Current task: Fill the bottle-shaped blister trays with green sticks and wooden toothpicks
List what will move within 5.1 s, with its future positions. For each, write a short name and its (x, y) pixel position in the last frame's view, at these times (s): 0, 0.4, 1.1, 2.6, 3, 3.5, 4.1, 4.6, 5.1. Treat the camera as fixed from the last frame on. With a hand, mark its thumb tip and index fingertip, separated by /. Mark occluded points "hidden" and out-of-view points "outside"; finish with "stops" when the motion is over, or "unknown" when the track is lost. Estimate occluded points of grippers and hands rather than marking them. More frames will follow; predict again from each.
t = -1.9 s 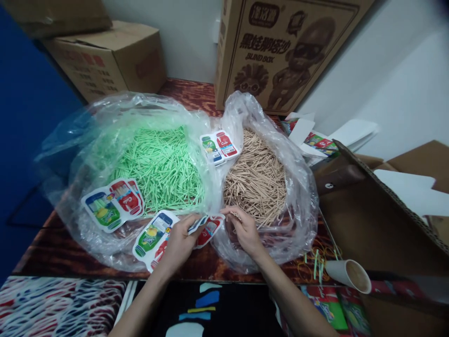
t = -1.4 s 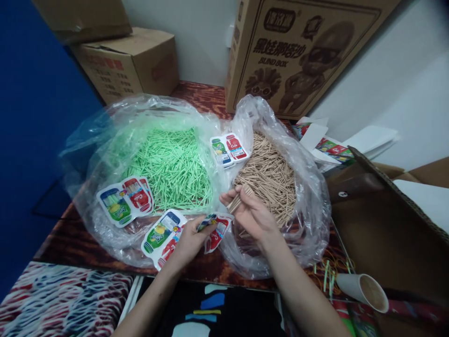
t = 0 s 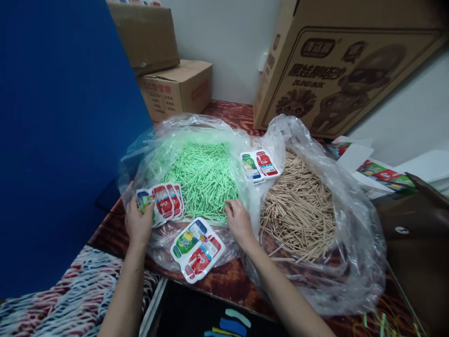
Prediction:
bunch of green sticks: hidden hidden (231, 194) (231, 237) stops
left hand: (153, 202)/(141, 194) (155, 210)/(141, 198) (184, 214)/(185, 207) (218, 215)/(221, 203) (216, 266)/(220, 272) (224, 288)/(224, 290) (217, 237)/(225, 223) (224, 235)/(229, 228) (196, 233)/(192, 225)
right hand: (227, 207)/(223, 205) (213, 201)/(217, 201) (229, 187)/(232, 194) (226, 237)/(223, 240) stops

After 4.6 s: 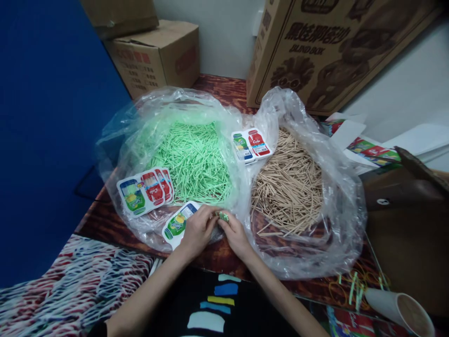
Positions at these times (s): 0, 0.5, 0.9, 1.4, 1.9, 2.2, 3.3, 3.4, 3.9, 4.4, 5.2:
green and red bottle-shaped blister tray: (182, 226) (190, 231) (190, 230) (186, 227) (184, 222) (210, 233) (226, 227) (229, 227) (246, 224) (250, 225) (245, 228)
bunch of green sticks: (223, 217) (223, 220) (223, 219) (224, 220) (225, 219) (239, 196) (223, 212) hidden hidden hidden hidden
left hand: (215, 217)/(220, 209) (187, 216)/(183, 209) (184, 212)/(180, 215) (179, 211)/(182, 210) (170, 209)/(170, 209) (199, 214)/(199, 217) (216, 207)/(214, 208) (216, 208)/(214, 209) (227, 229)/(228, 228) (236, 228)/(233, 228) (238, 227)/(235, 227)
right hand: (218, 220)/(214, 219) (217, 219)/(213, 222) (218, 219)/(213, 223) (218, 218)/(214, 223) (219, 218)/(215, 223) (238, 191)/(235, 192) (232, 213)/(224, 208) (232, 214)/(225, 208) (241, 218)/(236, 215) (238, 218)/(243, 231) (272, 232)/(267, 233)

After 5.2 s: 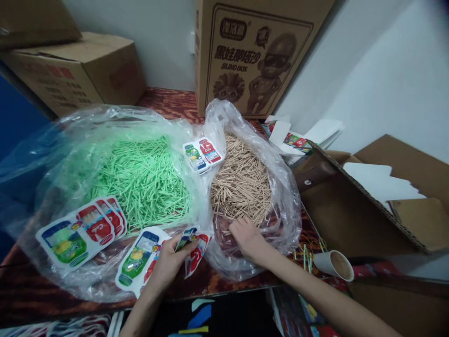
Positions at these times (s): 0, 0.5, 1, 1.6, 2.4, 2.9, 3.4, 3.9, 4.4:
bunch of wooden toothpicks: hidden hidden (256, 191) (258, 185) (228, 227) (226, 231) stops
right hand: (236, 234)/(232, 236) (250, 195)/(247, 195) (250, 185)/(256, 192) (256, 181)/(257, 183) (226, 226)/(222, 227) (223, 229)/(216, 230) stops

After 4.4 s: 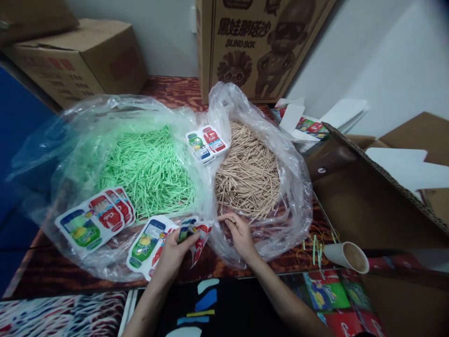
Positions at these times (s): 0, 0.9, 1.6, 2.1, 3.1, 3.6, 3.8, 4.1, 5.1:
green and red bottle-shaped blister tray: (196, 236) (198, 241) (202, 234) (197, 229) (80, 226) stops
bunch of wooden toothpicks: (230, 221) (234, 209) (215, 206) (199, 218) hidden hidden hidden hidden hidden
left hand: (199, 234)/(197, 233) (201, 236)/(202, 234) (203, 231)/(202, 227) (194, 225)/(195, 221) (75, 225)/(44, 221) (175, 226)/(176, 212) (189, 227)/(190, 210) (187, 227)/(192, 218) (187, 227)/(192, 224)
right hand: (227, 220)/(220, 220) (232, 207)/(229, 208) (215, 196)/(215, 197) (204, 212)/(200, 203) (192, 209)/(185, 209) (195, 194)/(196, 198) (195, 196)/(194, 196) (190, 200)/(193, 200) (171, 181)/(173, 182)

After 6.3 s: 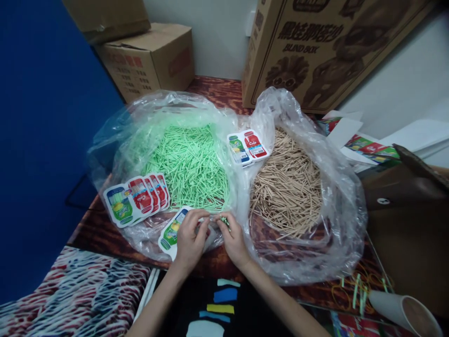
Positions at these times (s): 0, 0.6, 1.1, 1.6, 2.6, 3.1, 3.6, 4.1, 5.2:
green and red bottle-shaped blister tray: (181, 235) (181, 235) (186, 238) (187, 237) (180, 231) (180, 233) (182, 240) (203, 242) (209, 235)
bunch of green sticks: (224, 222) (223, 225) (225, 226) (226, 226) (225, 226) (231, 214) (214, 196) (228, 187) (209, 219)
right hand: (219, 221)/(216, 221) (222, 218)/(221, 217) (221, 225)/(215, 227) (221, 225)/(214, 227) (221, 225)/(215, 227) (227, 211)/(224, 212) (218, 195)/(210, 197) (221, 180)/(223, 182) (215, 216)/(206, 209)

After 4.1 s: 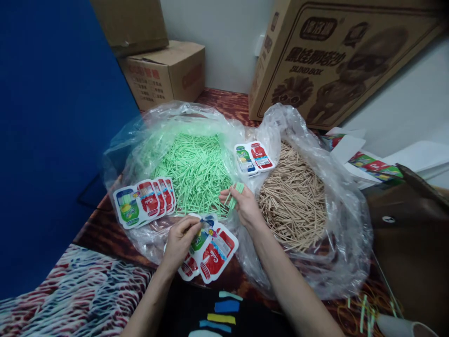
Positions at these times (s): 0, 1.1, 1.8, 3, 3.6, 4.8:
green and red bottle-shaped blister tray: (210, 247) (220, 239) (226, 237) (147, 198) (170, 203) (140, 202)
bunch of green sticks: (235, 195) (218, 224) hidden hidden hidden hidden
left hand: (200, 224)/(202, 229) (211, 222)/(213, 222) (212, 224)/(212, 223) (141, 194)/(121, 187) (346, 327)/(326, 303) (140, 205)/(129, 201)
right hand: (229, 188)/(231, 190) (224, 222)/(216, 215) (231, 222)/(223, 222) (254, 216)/(249, 214) outside (258, 212)/(252, 210)

